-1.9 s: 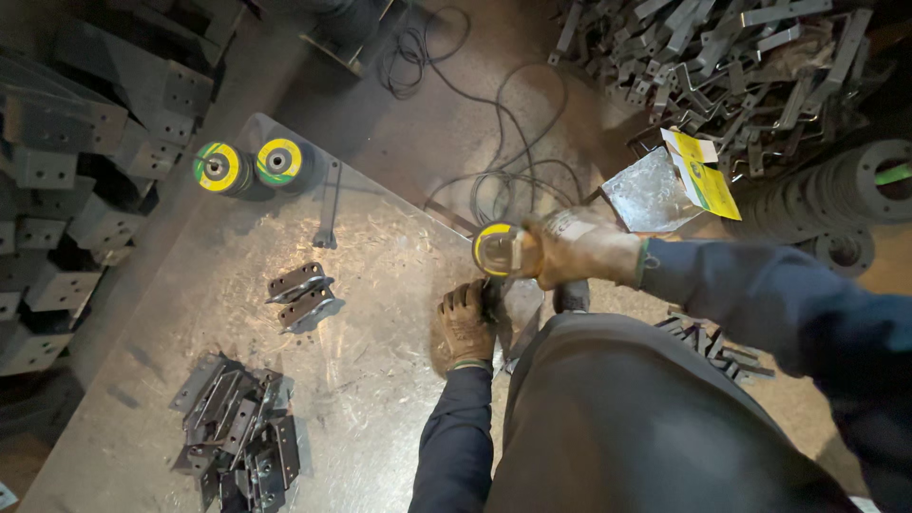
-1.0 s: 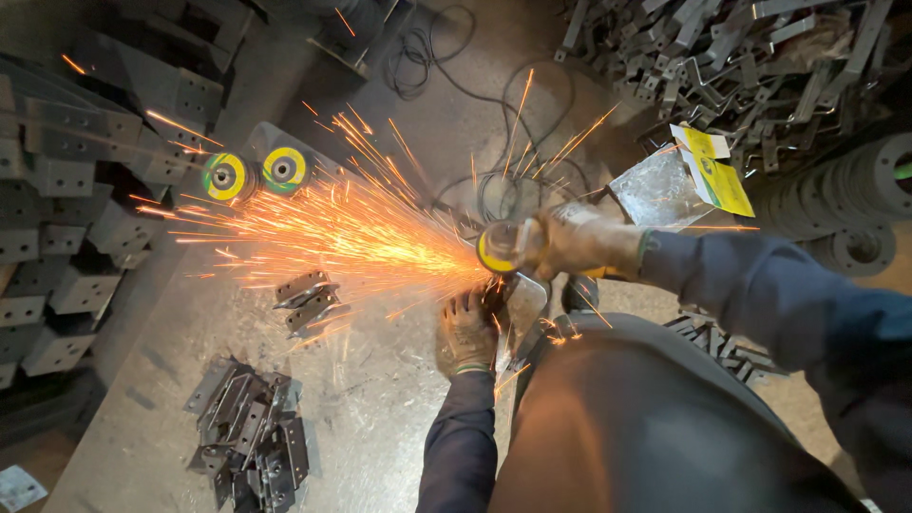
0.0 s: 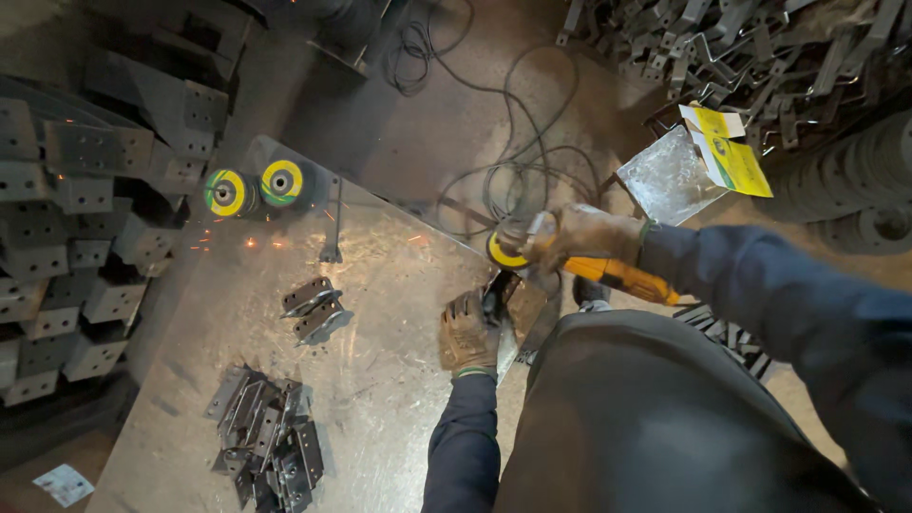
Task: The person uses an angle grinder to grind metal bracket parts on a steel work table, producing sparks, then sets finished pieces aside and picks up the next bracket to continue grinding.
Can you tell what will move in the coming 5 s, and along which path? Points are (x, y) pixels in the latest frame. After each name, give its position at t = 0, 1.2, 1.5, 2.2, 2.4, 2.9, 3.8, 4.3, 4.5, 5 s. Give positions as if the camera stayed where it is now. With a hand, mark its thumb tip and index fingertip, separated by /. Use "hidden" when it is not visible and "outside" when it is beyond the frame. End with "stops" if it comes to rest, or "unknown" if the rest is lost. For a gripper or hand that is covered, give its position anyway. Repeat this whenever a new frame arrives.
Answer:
yellow angle grinder: (573, 261) (581, 268) (569, 264) (569, 270) (574, 270) (562, 270) (571, 268) (579, 275) (592, 273) (634, 247)
dark steel bracket with holes: (497, 294) (492, 292) (489, 297) (488, 296) (488, 296) (483, 303) (483, 299) (484, 296) (482, 296) (481, 316)
left hand: (491, 305)/(478, 288) (482, 305)/(474, 286) (478, 302)/(471, 286) (476, 305)/(468, 295) (475, 311)/(468, 296) (476, 309)/(468, 293) (472, 315)/(466, 297) (473, 305)/(461, 295) (472, 298)/(461, 293) (462, 335)/(459, 310)
right hand: (545, 266)/(541, 246) (559, 270)/(556, 271) (544, 278)/(540, 267) (539, 264)/(533, 272) (547, 273)/(539, 274) (539, 290)/(528, 237) (545, 270)/(534, 277) (553, 277)/(544, 286) (562, 272)/(554, 281) (607, 243)/(602, 210)

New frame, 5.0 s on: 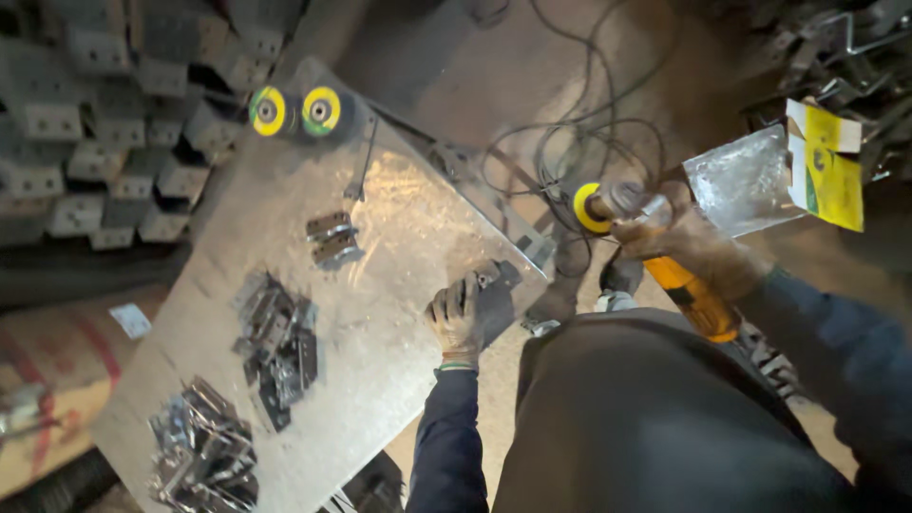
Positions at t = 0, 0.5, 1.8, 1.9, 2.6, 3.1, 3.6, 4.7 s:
yellow angle grinder: (660, 256) (665, 247) (675, 237) (673, 236) (652, 232) (591, 225) (576, 231) (542, 264)
dark steel bracket with holes: (487, 282) (497, 291) (488, 280) (491, 285) (485, 263) stops
left hand: (469, 294)/(471, 270) (497, 317)/(487, 286) (473, 287)/(451, 280) (476, 287)/(453, 279) (498, 281)/(472, 278) (617, 287)/(614, 243) (613, 305)/(608, 256) (574, 334)/(573, 296)
right hand: (632, 245)/(639, 208) (635, 249)/(623, 222) (644, 237)/(632, 217) (642, 238)/(626, 218) (625, 235)/(610, 206) (565, 228)/(558, 198) (564, 279)/(582, 209) (513, 299)/(532, 240)

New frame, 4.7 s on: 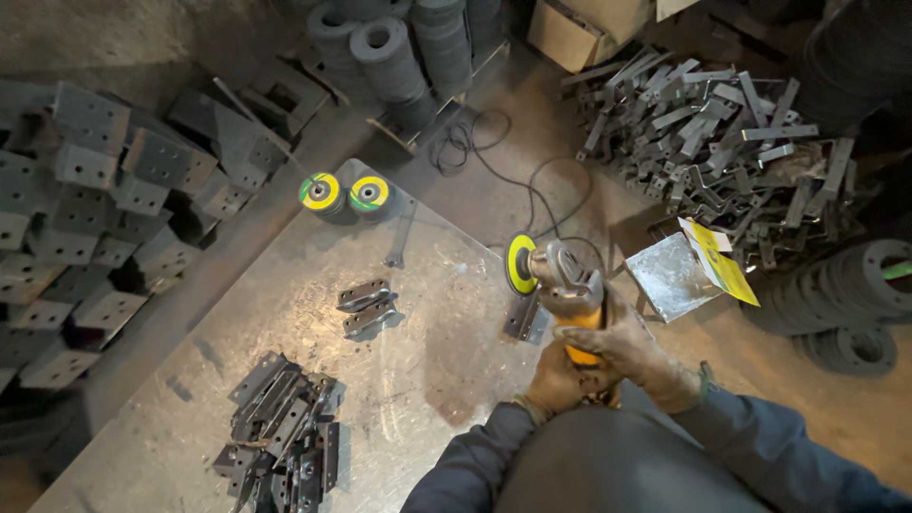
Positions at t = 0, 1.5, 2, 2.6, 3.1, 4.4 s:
yellow angle grinder: (574, 311) (652, 309) (634, 308) (617, 298) (625, 285) (613, 294)
dark steel bracket with holes: (527, 318) (525, 324) (533, 329) (536, 335) (536, 326) (532, 333)
left hand: (611, 379)/(600, 344) (527, 347)/(522, 321) (529, 351)/(526, 324) (534, 355)/(531, 329) (533, 347)/(527, 326) (532, 357)/(529, 329)
right hand: (565, 335)/(565, 288) (629, 320)/(613, 282) (616, 325)/(610, 273) (615, 320)/(596, 268) (618, 306)/(598, 270) (612, 318)/(588, 265)

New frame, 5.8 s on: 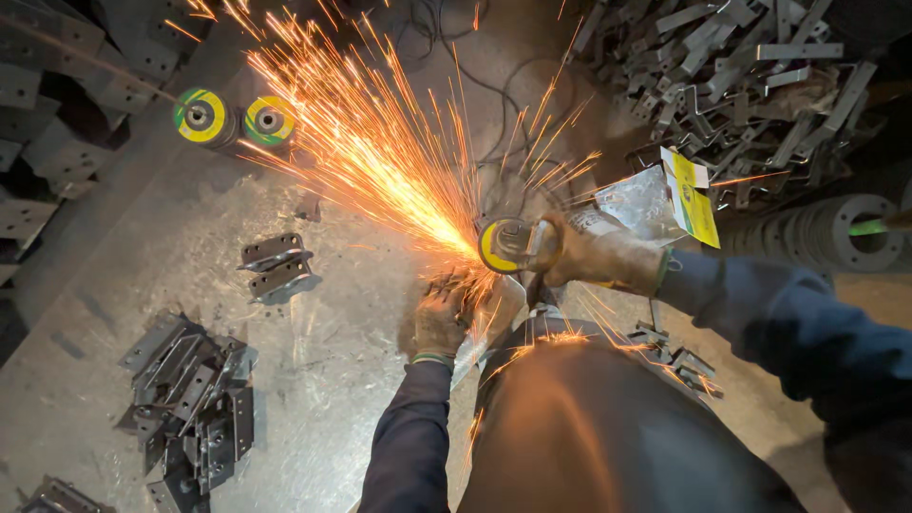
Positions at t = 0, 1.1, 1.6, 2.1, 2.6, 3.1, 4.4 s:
yellow angle grinder: (563, 256) (571, 256) (565, 266) (561, 262) (582, 265) (575, 269) (574, 273)
right hand: (540, 284)/(525, 223) (556, 271)/(552, 233) (548, 285)/(546, 226) (551, 285)/(543, 232) (549, 274)/(542, 239) (542, 278)/(526, 253) (540, 279)/(517, 255)

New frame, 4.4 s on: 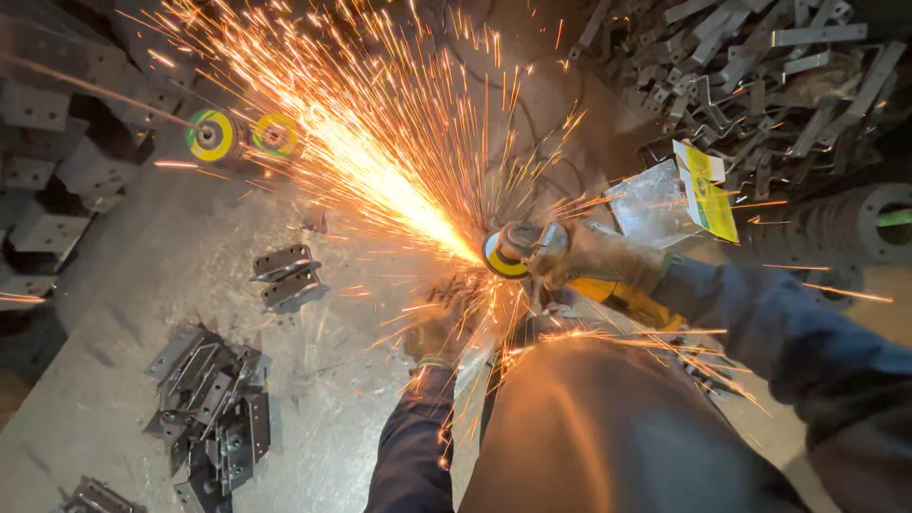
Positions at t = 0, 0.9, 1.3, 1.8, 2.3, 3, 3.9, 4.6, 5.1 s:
right hand: (544, 284)/(521, 259) (550, 276)/(544, 275) (547, 283)/(530, 262) (547, 287)/(533, 252) (540, 279)/(540, 220) (550, 278)/(535, 258) (554, 280)/(541, 262) (552, 286)/(541, 270) (546, 294)/(529, 271)

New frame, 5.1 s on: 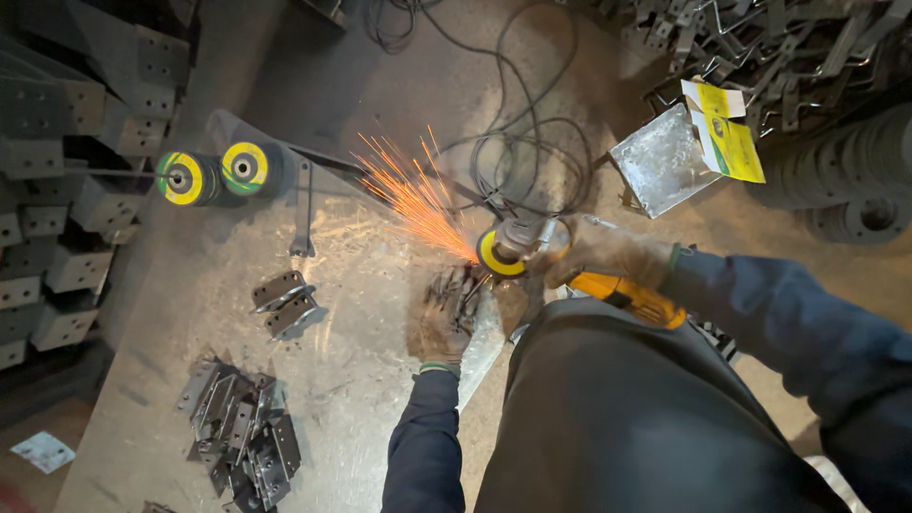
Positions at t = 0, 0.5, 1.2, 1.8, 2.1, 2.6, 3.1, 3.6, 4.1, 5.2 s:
yellow angle grinder: (579, 276) (579, 277) (571, 276) (569, 278) (570, 277) (566, 277) (564, 279) (568, 278) (570, 279) (547, 261)
right hand: (546, 285)/(528, 262) (548, 276)/(526, 249) (542, 276)/(521, 229) (537, 280)/(519, 257) (542, 280)/(531, 258) (538, 279)/(526, 265) (535, 280)/(522, 230) (539, 279)/(527, 260) (538, 274)/(524, 259) (548, 284)/(531, 240)

